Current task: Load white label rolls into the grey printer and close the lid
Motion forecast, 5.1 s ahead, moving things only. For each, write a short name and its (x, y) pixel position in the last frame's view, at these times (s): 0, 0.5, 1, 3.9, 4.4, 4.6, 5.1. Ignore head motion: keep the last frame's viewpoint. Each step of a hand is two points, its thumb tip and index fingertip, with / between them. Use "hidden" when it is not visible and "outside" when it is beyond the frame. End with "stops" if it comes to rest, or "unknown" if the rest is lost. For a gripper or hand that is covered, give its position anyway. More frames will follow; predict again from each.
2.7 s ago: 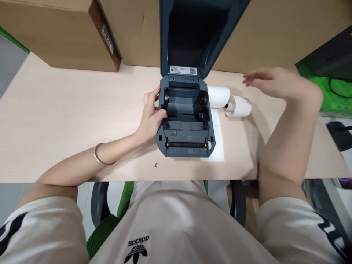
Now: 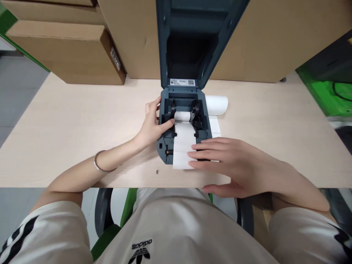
grey printer lid: (193, 40) (193, 40) (211, 55) hidden hidden (192, 48) (192, 48)
left hand: (172, 123)/(162, 97) (180, 132)/(164, 92) (148, 110)/(145, 80) unknown
right hand: (196, 184)/(188, 167) (210, 71)/(191, 51) (279, 23)/(219, 28) unknown

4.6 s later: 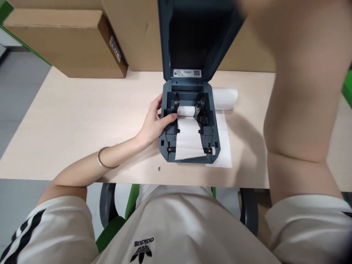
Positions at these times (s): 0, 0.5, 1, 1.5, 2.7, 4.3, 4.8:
grey printer lid: (197, 35) (197, 35) (197, 35) (197, 35) (197, 35) (197, 35) (206, 18)
small white label roll: (186, 112) (190, 112) (257, 106) (243, 108) hidden (240, 102) (240, 102)
large white label roll: (225, 99) (225, 99) (225, 99) (225, 99) (209, 104) (189, 107) (189, 107)
left hand: (174, 116)/(166, 92) (168, 116)/(170, 93) (167, 114)/(172, 92) (165, 115)/(170, 91) (167, 112)/(171, 91) (168, 105)/(170, 91) (152, 90)/(175, 91)

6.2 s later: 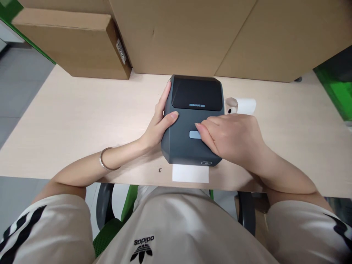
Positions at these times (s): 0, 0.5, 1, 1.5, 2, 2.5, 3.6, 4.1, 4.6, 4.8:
grey printer lid: (194, 121) (194, 120) (194, 120) (195, 120) (198, 118) (211, 44) (207, 30) stops
large white label roll: (191, 111) (191, 111) (191, 111) (191, 111) (191, 111) (191, 111) (214, 93) (229, 93) (221, 101) (226, 104)
right hand: (196, 122)/(212, 139) (210, 126)/(206, 136) (214, 135)/(216, 148) (202, 152)/(203, 149) (208, 155)/(214, 168) (215, 99)/(234, 45) (204, 116)/(199, 78) (226, 107)/(221, 89) (212, 114)/(209, 94) (246, 97)/(255, 93)

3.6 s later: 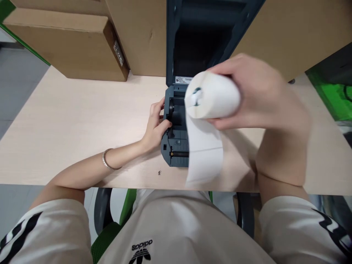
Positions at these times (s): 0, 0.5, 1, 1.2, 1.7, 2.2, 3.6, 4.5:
small white label roll: (239, 110) (239, 110) (239, 110) (239, 110) (246, 109) (221, 99) (185, 125) (187, 121)
large white label roll: (212, 95) (228, 95) (221, 103) (225, 107) stops
right hand: (203, 118)/(197, 80) (224, 109)/(218, 91) (210, 116)/(207, 96) (243, 98)/(251, 95) (228, 118)/(233, 110) (200, 114)/(201, 102) (193, 157)/(177, 154) (202, 149)/(184, 147)

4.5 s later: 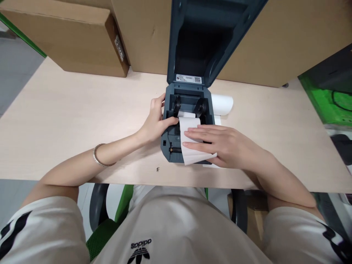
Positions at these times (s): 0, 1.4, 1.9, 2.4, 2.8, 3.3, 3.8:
grey printer lid: (206, 38) (206, 38) (231, 41) (194, 119) (193, 120) (208, 34) (208, 34)
left hand: (175, 122)/(169, 93) (168, 99)/(174, 94) (161, 91)/(175, 94) (173, 99)/(171, 88) (175, 107)/(175, 82) (170, 105)/(164, 79) (190, 137)/(179, 85)

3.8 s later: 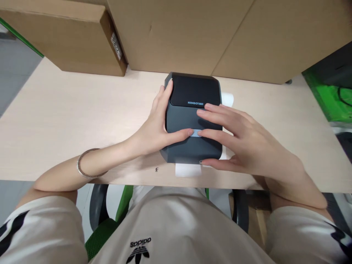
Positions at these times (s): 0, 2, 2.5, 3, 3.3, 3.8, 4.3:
small white label roll: hidden (185, 113) (221, 102) (241, 111) (241, 112) (240, 93) (240, 93)
large white label roll: (227, 100) (227, 100) (227, 100) (227, 100) (227, 100) (220, 102) (245, 117)
left hand: (188, 136)/(177, 83) (172, 118)/(177, 97) (171, 118)/(176, 93) (170, 118)/(176, 93) (169, 118)/(176, 97) (169, 118)/(176, 90) (169, 115)/(175, 93)
right hand: (198, 158)/(194, 136) (186, 111)/(189, 114) (204, 102)/(208, 88) (233, 113)/(233, 111) (230, 116)/(228, 110) (216, 116)/(204, 93) (244, 131)/(231, 108)

